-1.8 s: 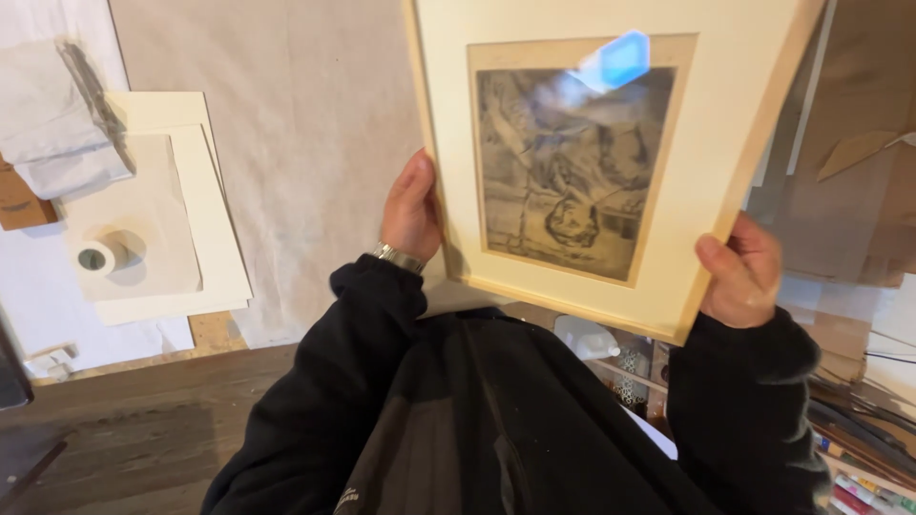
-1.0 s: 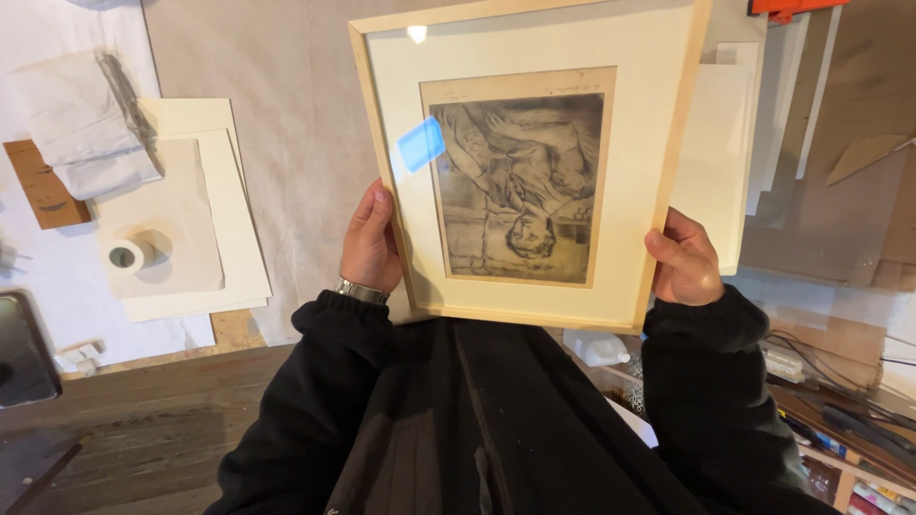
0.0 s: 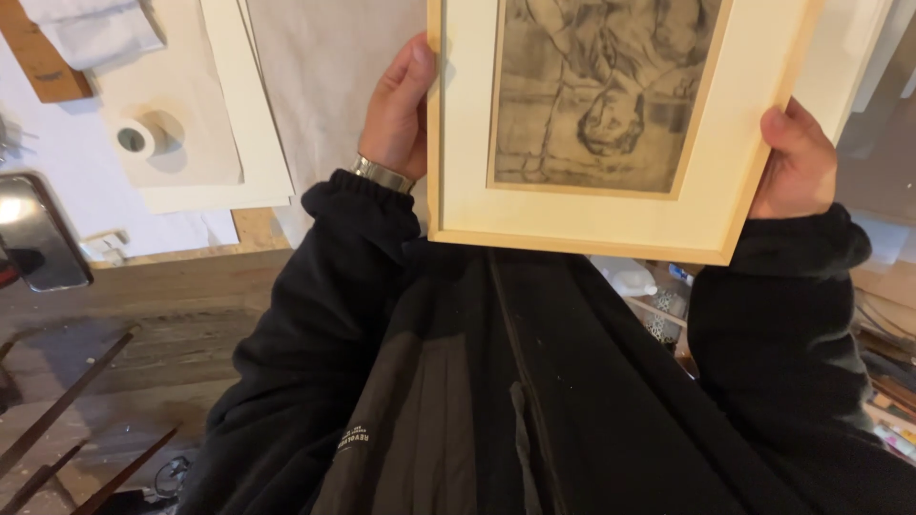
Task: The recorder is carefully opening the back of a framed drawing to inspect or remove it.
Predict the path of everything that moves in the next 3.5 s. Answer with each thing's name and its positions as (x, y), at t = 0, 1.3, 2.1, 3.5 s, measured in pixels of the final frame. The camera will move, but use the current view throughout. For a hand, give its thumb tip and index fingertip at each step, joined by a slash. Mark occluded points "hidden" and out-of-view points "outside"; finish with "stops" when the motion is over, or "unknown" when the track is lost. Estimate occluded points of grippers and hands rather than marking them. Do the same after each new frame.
wood-framed drawing: (604, 72) (594, 84) (579, 56) (603, 116)
left hand: (419, 50)/(454, 30) (396, 48)/(432, 41) (389, 80)/(420, 48) (419, 124)/(438, 103)
right hand: (775, 116)/(738, 103) (775, 91)/(741, 66) (740, 140)/(722, 99) (815, 109)/(802, 44)

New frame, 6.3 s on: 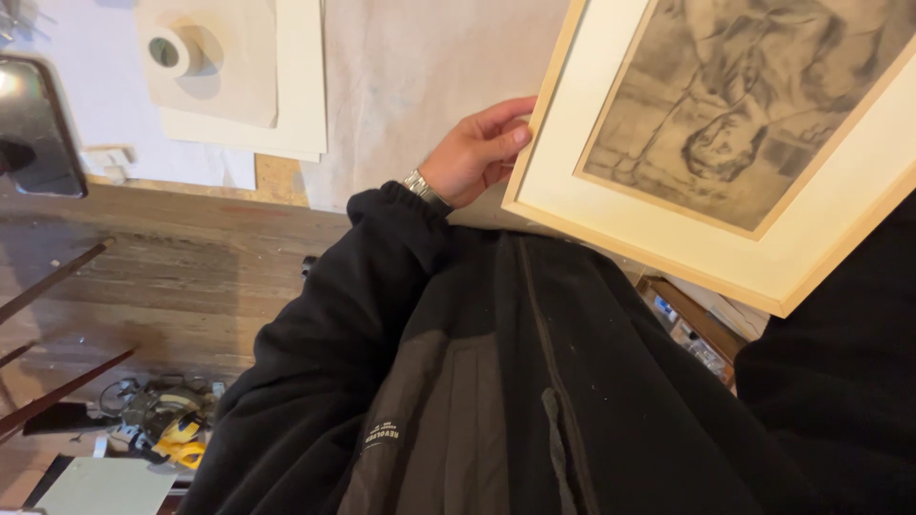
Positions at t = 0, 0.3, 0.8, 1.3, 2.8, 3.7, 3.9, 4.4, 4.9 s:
wood-framed drawing: (744, 100) (746, 98) (717, 98) (682, 98) (744, 9) (734, 1) outside outside outside
left hand: (526, 126)/(548, 98) (535, 142)/(551, 120) (554, 183)/(575, 150) (725, 328)/(759, 291) (689, 213)/(734, 192) (716, 244)/(748, 206) (703, 223)/(730, 189) (696, 254)/(718, 217) (596, 253)/(623, 235)

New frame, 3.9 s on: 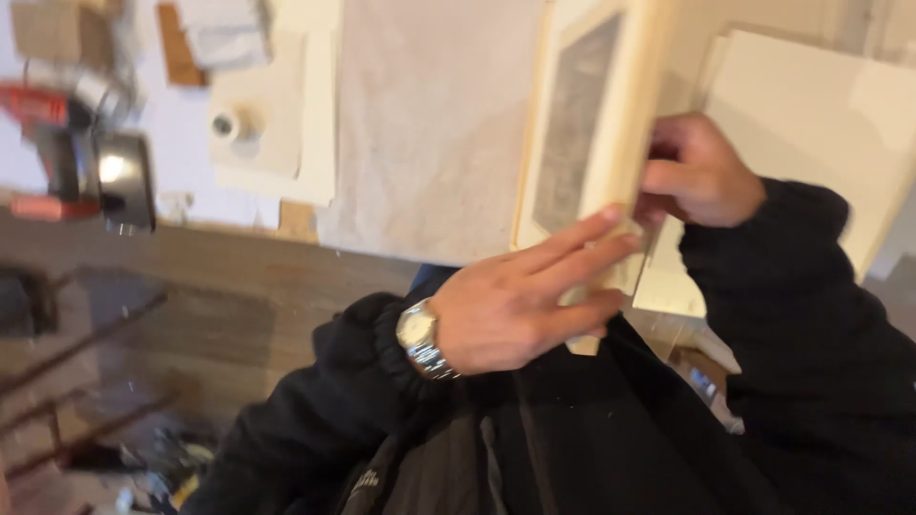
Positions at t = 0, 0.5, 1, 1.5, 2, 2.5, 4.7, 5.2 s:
wood-framed drawing: (594, 129) (578, 139) (552, 118) (557, 123) (516, 139) (455, 141) (486, 138) (485, 139)
left hand: (590, 314)/(605, 286) (568, 343)/(579, 314) (502, 339)/(514, 325) (509, 177)/(520, 127) (440, 105)/(434, 63) (338, 101)/(321, 67) (435, 89)/(422, 24) (434, 94)/(429, 26)
right hand: (623, 183)/(601, 183) (659, 31)/(659, 40) outside (574, 25)/(590, 25) (552, 43)/(566, 48) (509, 82)/(520, 86) outside/(539, 14) (540, 4)/(538, 13)

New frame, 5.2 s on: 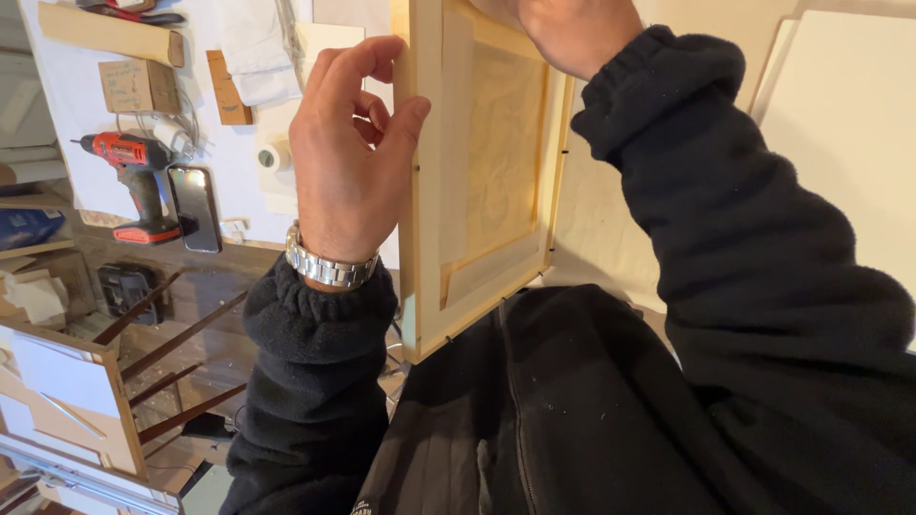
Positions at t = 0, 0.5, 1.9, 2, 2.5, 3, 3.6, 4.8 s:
wood-framed drawing: (484, 143) (491, 141) (489, 204) (494, 203) (497, 196) (494, 198) (499, 189) (518, 116)
left hand: (417, 109)/(401, 45) (439, 132)/(417, 46) (454, 201)/(435, 126) (460, 201)/(439, 125) (466, 203)/(451, 128) (462, 207)/(444, 136) (450, 284)/(433, 197) (455, 281)/(442, 197)
right hand: outside/(542, 4) (517, 19)/(517, 16) (500, 300)/(503, 279) (505, 296)/(499, 265) (510, 299)/(500, 286) (521, 289)/(510, 281) (497, 308)/(526, 300) outside

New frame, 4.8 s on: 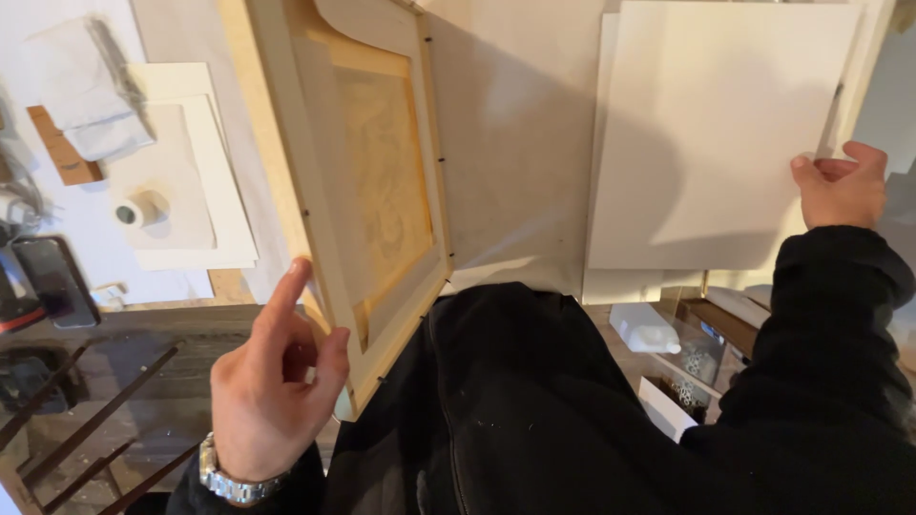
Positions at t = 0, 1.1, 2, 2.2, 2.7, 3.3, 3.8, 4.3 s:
wood-framed drawing: (365, 164) (369, 157) (365, 159) (371, 155) (377, 157) (392, 166) (432, 190) (416, 211)
white backing board: (716, 136) (716, 136) (716, 136) (592, 150) (588, 161) (595, 177) stops
yellow and black utility knife: hidden hidden hidden hidden (728, 210) (691, 214) (737, 299) hidden
metal mat cutter guide rail: (844, 79) (752, 140) (743, 145) (788, 167) (788, 167) (788, 167) hidden hidden
left hand: (339, 335)/(300, 259) (323, 321)/(275, 245) (325, 318)/(272, 240) (323, 320)/(278, 238) (321, 326)/(266, 245) (328, 317)/(288, 235) (378, 288)/(336, 207) (361, 319)/(321, 230)
right hand: (802, 167)/(851, 153) (775, 216)/(793, 210) (729, 211)/(736, 218) (703, 238)/(714, 233) (702, 260)/(712, 253) (669, 235)/(704, 198) (736, 294)/(735, 292) (490, 313)/(476, 285)

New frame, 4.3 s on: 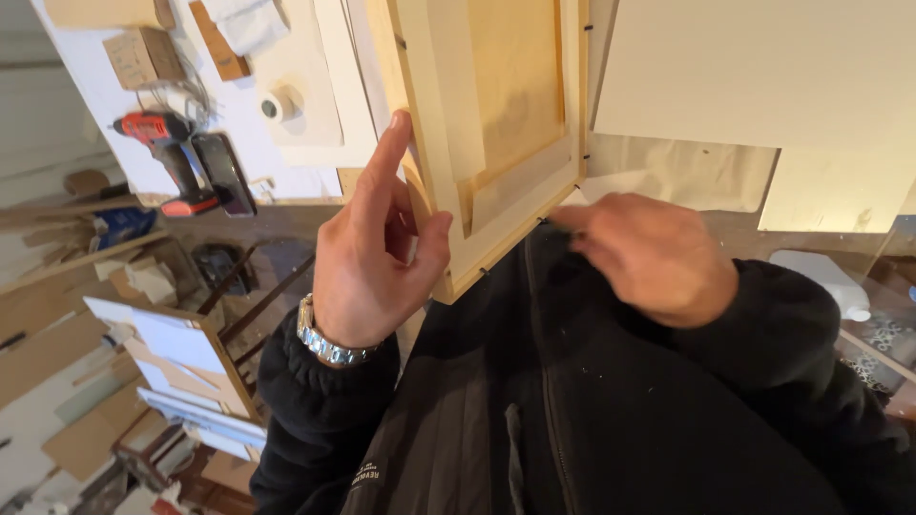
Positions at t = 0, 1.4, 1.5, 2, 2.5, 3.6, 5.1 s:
wood-framed drawing: (498, 93) (470, 101) (476, 98) (478, 99) (478, 104) (476, 73) (486, 78)
yellow and black utility knife: hidden (506, 272) (512, 269) (548, 266) (571, 244) (528, 269) (513, 259)
left hand: (437, 221)/(391, 113) (434, 220)/(411, 129) (438, 218)/(426, 133) (442, 212)/(439, 150) (437, 210)/(433, 142) (442, 214)/(434, 176) (472, 293)/(463, 208)
right hand: (584, 231)/(570, 197) (515, 285)/(487, 263) (516, 285)/(492, 261) (544, 274)/(526, 247) (533, 274)/(496, 250) (515, 278)/(501, 251) (524, 260)/(518, 239)

